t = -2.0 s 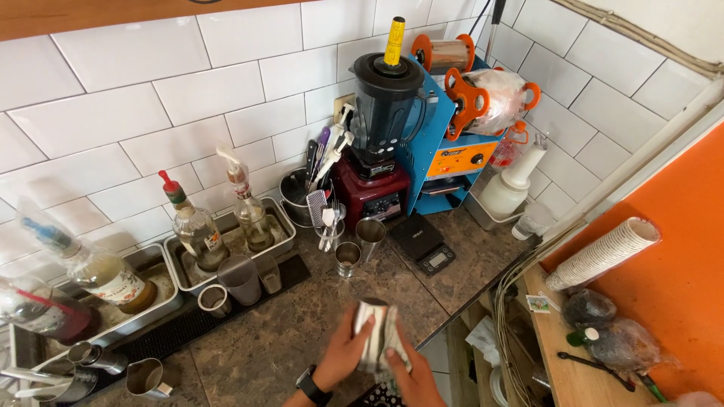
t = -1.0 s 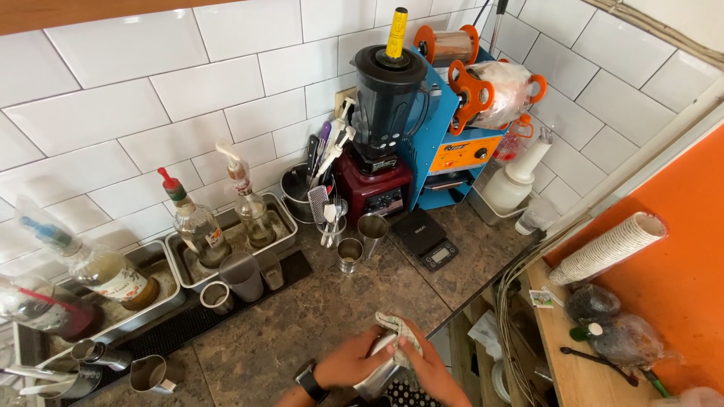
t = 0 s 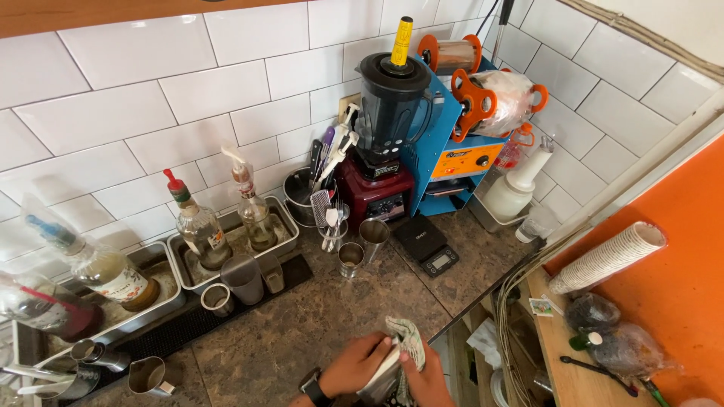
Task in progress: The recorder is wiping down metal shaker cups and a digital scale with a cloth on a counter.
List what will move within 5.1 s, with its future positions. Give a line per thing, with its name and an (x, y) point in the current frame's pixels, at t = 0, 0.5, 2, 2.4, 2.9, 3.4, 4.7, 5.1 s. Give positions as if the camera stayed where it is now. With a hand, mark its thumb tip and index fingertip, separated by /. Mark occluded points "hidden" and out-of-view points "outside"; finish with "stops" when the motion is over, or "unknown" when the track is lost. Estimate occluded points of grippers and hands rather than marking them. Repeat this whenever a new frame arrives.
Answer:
steel shaker cup: (381, 373) (382, 370) (385, 360) (386, 337) (380, 334) (391, 338) (378, 337) (378, 356)
checked white cloth: (408, 341) (407, 351) (404, 338) (402, 344) (393, 342) (402, 346) (390, 356) (399, 337)
left hand: (387, 340)/(393, 351) (387, 340)/(392, 342) (386, 337)/(390, 339) (384, 328)/(387, 317) (372, 323)/(378, 314) (386, 328)/(387, 315) (377, 326)/(378, 318) (382, 332)/(380, 322)
right hand: (401, 354)/(399, 336) (417, 359)/(403, 325) (400, 336)/(395, 331) (396, 342)/(404, 316) (383, 354)/(405, 319) (397, 346)/(406, 322) (389, 361)/(393, 340) (394, 340)/(409, 334)

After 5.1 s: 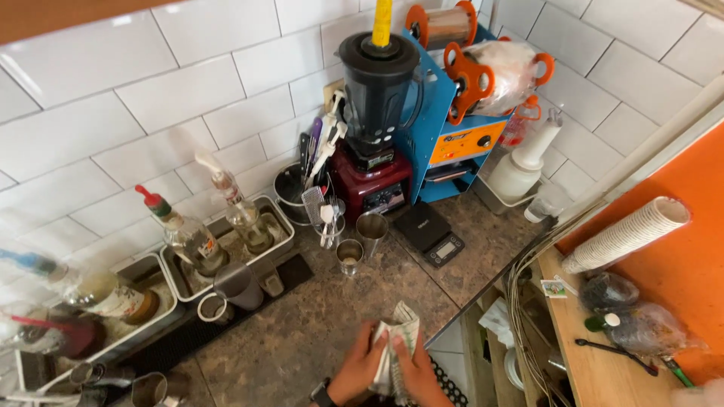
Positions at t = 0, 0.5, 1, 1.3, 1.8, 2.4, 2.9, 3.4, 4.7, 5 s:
steel shaker cup: (381, 356) (395, 369) (411, 361) (420, 350) (426, 345) (448, 344) (426, 331) (425, 312) (400, 303) (404, 304)
checked white cloth: (403, 333) (411, 334) (423, 331) (431, 320) (437, 316) (461, 339) (442, 327) (435, 293) (420, 309) (422, 303)
left hand: (383, 334)/(382, 321) (394, 338)/(397, 337) (407, 326)/(415, 326) (414, 322)/(423, 325) (416, 318)/(416, 332) (459, 369)/(430, 333) (435, 331)/(411, 306) (411, 286)/(403, 275) (390, 289)/(404, 304) (390, 294)/(402, 302)
right hand: (397, 339)/(413, 329) (406, 337)/(401, 326) (415, 343)/(413, 326) (424, 326)/(420, 326) (431, 325)/(427, 311) (446, 329)/(449, 336) (444, 302)/(423, 314) (427, 299)/(426, 280) (418, 322)/(399, 301) (422, 311)/(405, 295)

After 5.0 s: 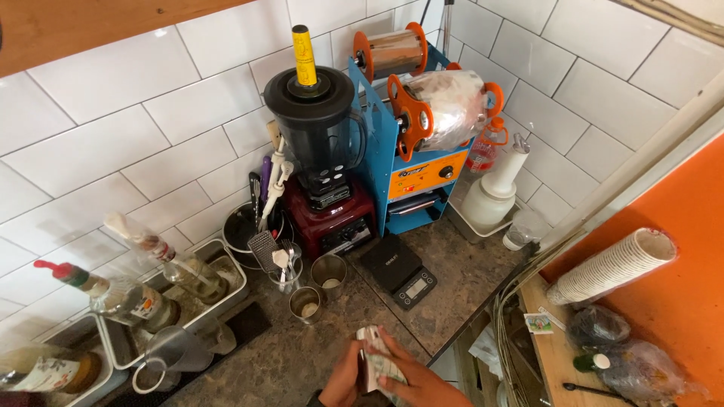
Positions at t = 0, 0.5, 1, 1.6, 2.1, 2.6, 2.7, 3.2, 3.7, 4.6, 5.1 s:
steel shaker cup: (365, 362) (367, 367) (378, 366) (314, 359) (292, 348) (289, 343) stops
checked white cloth: (384, 362) (391, 363) (408, 372) (411, 368) (410, 372) (452, 333) (427, 339) (466, 302) (478, 293) (446, 328) (474, 285)
left hand: (359, 341)/(373, 348) (355, 341)/(360, 328) (383, 375)/(358, 333) (320, 386)/(308, 349) (310, 359)/(288, 331) (346, 357)/(321, 333) (370, 367)/(353, 342) (382, 356)/(378, 331) (382, 353)/(379, 331) (381, 351)/(378, 327) (389, 346)/(380, 321)
right hand: (381, 376)/(368, 350) (389, 362)/(379, 347) (403, 350)/(403, 357) (421, 348)/(408, 353) (414, 366)/(410, 357) (442, 355)/(450, 316) (419, 372)/(423, 326) (445, 325)/(450, 295) (458, 303)/(464, 281) (434, 347)/(427, 323) (456, 294)/(456, 275)

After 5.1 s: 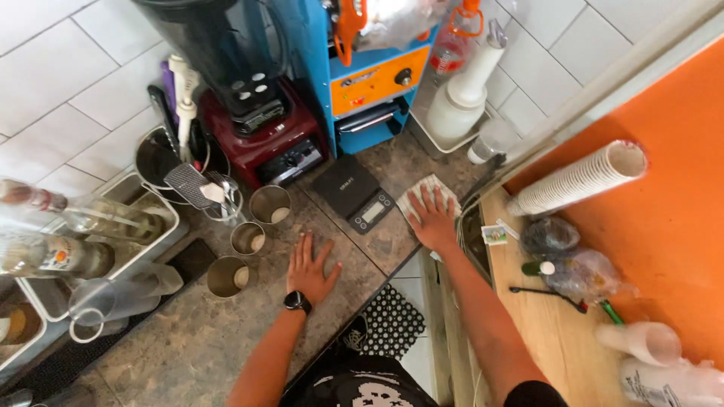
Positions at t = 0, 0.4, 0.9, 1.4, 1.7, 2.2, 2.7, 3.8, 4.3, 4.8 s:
checked white cloth: (428, 200) (430, 197) (429, 192) (432, 190) (443, 187) (435, 196) (427, 205) (425, 211) (399, 231) (410, 203)
right hand: (409, 210)/(411, 190) (410, 203)/(416, 183) (407, 195)/(420, 178) (407, 200)/(411, 178) (419, 201)/(422, 179) (413, 209)/(416, 187) (408, 218)/(410, 195) (405, 220)/(410, 199) (381, 253)/(379, 230) (399, 208)/(401, 196)

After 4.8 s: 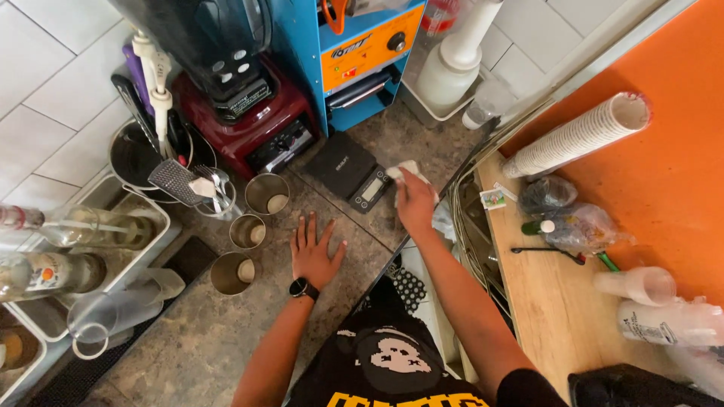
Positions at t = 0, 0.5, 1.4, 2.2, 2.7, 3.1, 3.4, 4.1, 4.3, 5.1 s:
checked white cloth: (409, 176) (404, 186) (369, 250) (395, 227) (409, 184) (388, 192) (380, 194) (389, 202) (406, 188) (379, 238)
right hand: (399, 183)/(400, 170) (383, 193)/(378, 180) (356, 214)/(364, 196) (374, 249)/(373, 225) (401, 197)/(400, 177) (374, 212)/(364, 192) (365, 214)/(356, 194) (379, 226)/(365, 207) (384, 201)/(379, 181) (370, 260)/(356, 243)

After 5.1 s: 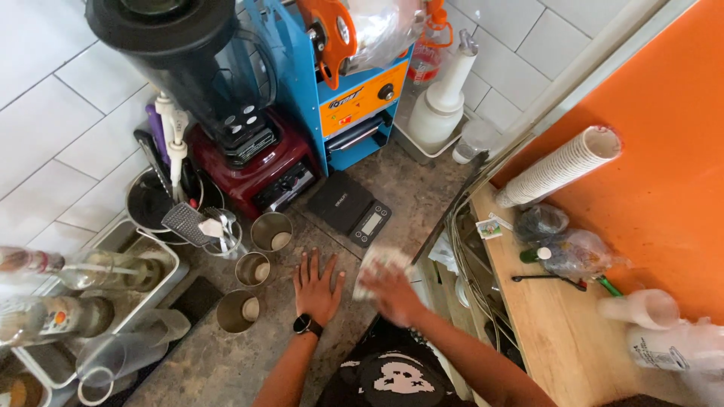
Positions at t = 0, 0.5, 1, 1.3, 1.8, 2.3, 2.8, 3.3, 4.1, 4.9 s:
checked white cloth: (380, 270) (406, 245) (408, 240) (390, 267) (395, 253) (377, 286) (423, 221) (414, 233) (380, 290) (380, 280)
right hand: (373, 293)/(358, 276) (382, 268)/(381, 247) (389, 262)/(384, 241) (371, 296)/(364, 271) (378, 281)/(374, 253) (360, 312)/(356, 287) (401, 234)/(409, 213) (398, 250)/(402, 227) (366, 313)/(361, 287) (366, 304)/(359, 279)

